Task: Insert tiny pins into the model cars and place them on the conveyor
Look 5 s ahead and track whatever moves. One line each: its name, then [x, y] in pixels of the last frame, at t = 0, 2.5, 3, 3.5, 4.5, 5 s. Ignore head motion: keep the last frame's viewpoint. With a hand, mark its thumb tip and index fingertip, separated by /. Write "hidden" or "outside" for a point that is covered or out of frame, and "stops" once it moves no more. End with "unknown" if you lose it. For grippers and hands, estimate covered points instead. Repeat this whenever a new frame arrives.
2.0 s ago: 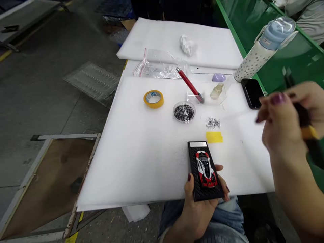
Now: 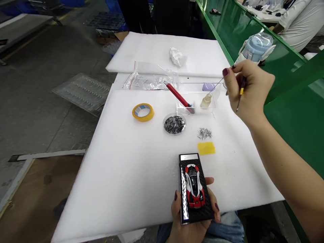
red and white model car on black base: [194, 187] hidden hidden [193, 197] [192, 186] [194, 184]
black tweezers with yellow band: [242, 90] [224, 118] [223, 120] [249, 154] [232, 173] [236, 173]
thin glue applicator needle: [217, 85] [209, 89] stops
tiny pin: hidden hidden hidden [213, 155] [207, 146] [209, 147]
right hand: [219, 70]/[229, 84] [205, 124]/[214, 126] [205, 128]/[210, 130] [223, 148]/[233, 155] [213, 155]/[220, 164] [217, 157]/[225, 167]

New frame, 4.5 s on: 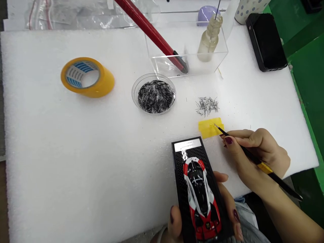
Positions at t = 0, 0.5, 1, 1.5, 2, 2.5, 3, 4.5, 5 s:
red and white model car on black base: [199, 192] [202, 187] [205, 166] [210, 163] [211, 160] [212, 161] [212, 161] [212, 158] [215, 147]
black tweezers with yellow band: [258, 163] [272, 168] [280, 201] [274, 211] [270, 216] [265, 212] [265, 212] [268, 205] [297, 227]
tiny pin: [215, 125] [219, 127] [208, 162] [208, 171] [206, 173] [204, 172] [203, 172] hidden hidden
left hand: [167, 204]/[224, 176] [167, 214]/[227, 177] [168, 192]/[218, 178] [166, 193]/[211, 165] [161, 196]/[200, 161] [159, 198]/[197, 159] [165, 199]/[199, 160] [156, 200]/[199, 153] [149, 181]/[208, 151]
right hand: [224, 138]/[235, 149] [234, 143]/[249, 156] [235, 189]/[256, 194] [230, 192]/[265, 212] [229, 191]/[264, 225] [225, 191]/[259, 228] [224, 191]/[256, 226] [230, 193]/[267, 211] unknown

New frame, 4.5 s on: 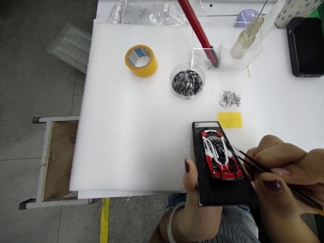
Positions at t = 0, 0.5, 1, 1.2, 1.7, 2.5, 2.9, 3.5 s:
red and white model car on black base: [221, 158] [226, 147] [220, 143] [215, 146] [209, 156] outside stops
black tweezers with yellow band: [281, 181] [307, 202] outside outside hidden outside outside outside
left hand: [182, 157]/[216, 138] [180, 140]/[227, 135] [208, 168]/[238, 159] unknown

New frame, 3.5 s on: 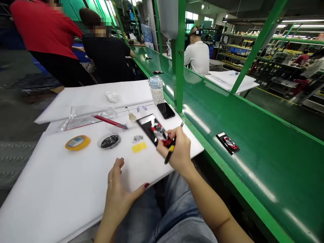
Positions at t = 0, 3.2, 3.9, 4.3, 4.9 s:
red and white model car on black base: [157, 132] [130, 182] [119, 172] stops
black tweezers with yellow band: [173, 144] [174, 134] [141, 136] [142, 142] [134, 110]
thin glue applicator needle: [128, 111] [128, 111] [130, 149] [134, 153] [119, 110]
left hand: [145, 177]/[117, 158] [133, 208]/[121, 170] [131, 201]/[121, 165] [127, 199]/[120, 164] [127, 198]/[119, 165]
right hand: [158, 144]/[168, 141] [162, 125]/[157, 125] [131, 128]/[141, 138] [133, 136]/[141, 146] [121, 98]/[128, 106]

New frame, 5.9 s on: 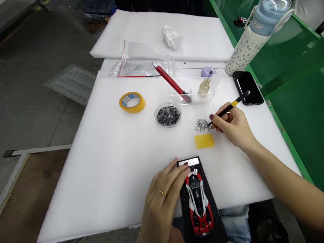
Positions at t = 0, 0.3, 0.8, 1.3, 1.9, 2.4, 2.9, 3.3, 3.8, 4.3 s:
red and white model car on black base: [199, 202] [199, 201] [199, 202] [199, 203] [205, 203] [205, 203] [204, 204] [206, 205] [205, 207] [203, 206]
black tweezers with yellow band: [230, 108] [227, 108] [227, 109] [234, 113] [250, 172] [243, 178] [245, 173] [241, 180] [242, 179] [257, 166]
tiny pin: hidden hidden hidden hidden [202, 162] hidden hidden hidden hidden [214, 161]
left hand: [192, 219]/[189, 171] [190, 222]/[189, 170] [193, 228]/[188, 170] [191, 231]/[190, 170] outside/[196, 177] outside/[196, 177] outside/[194, 176] outside/[198, 177] outside/[196, 177] outside/[194, 177]
right hand: [206, 116]/[217, 118] [206, 117]/[214, 118] [207, 118]/[215, 120] [209, 117]/[218, 119] [213, 163]/[226, 173] [208, 169]/[219, 178] [212, 166]/[224, 173] [207, 173]/[220, 181] [208, 173]/[220, 181] [226, 156]/[235, 167]

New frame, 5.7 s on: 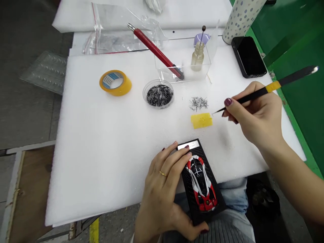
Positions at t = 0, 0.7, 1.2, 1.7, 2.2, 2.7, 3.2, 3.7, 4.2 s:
black tweezers with yellow band: [266, 90] [252, 126] [243, 128] [244, 128] [250, 158] [242, 167] [235, 165] stops
tiny pin: [212, 114] [207, 116] [203, 118] [203, 118] [201, 146] [200, 158] [198, 164] stops
left hand: [213, 238]/[191, 156] [214, 240]/[190, 156] outside/[189, 155] outside/[189, 156] [201, 200]/[189, 149] [196, 181]/[188, 148] [193, 174]/[188, 148] [193, 173]/[189, 147] [191, 169]/[189, 147]
right hand: [218, 100]/[234, 106] [220, 119]/[232, 125] [210, 120]/[222, 126] [211, 120]/[223, 126] [220, 153]/[234, 159] [217, 167]/[233, 169] [219, 163]/[237, 171] [218, 163]/[235, 172] [216, 166]/[236, 174]

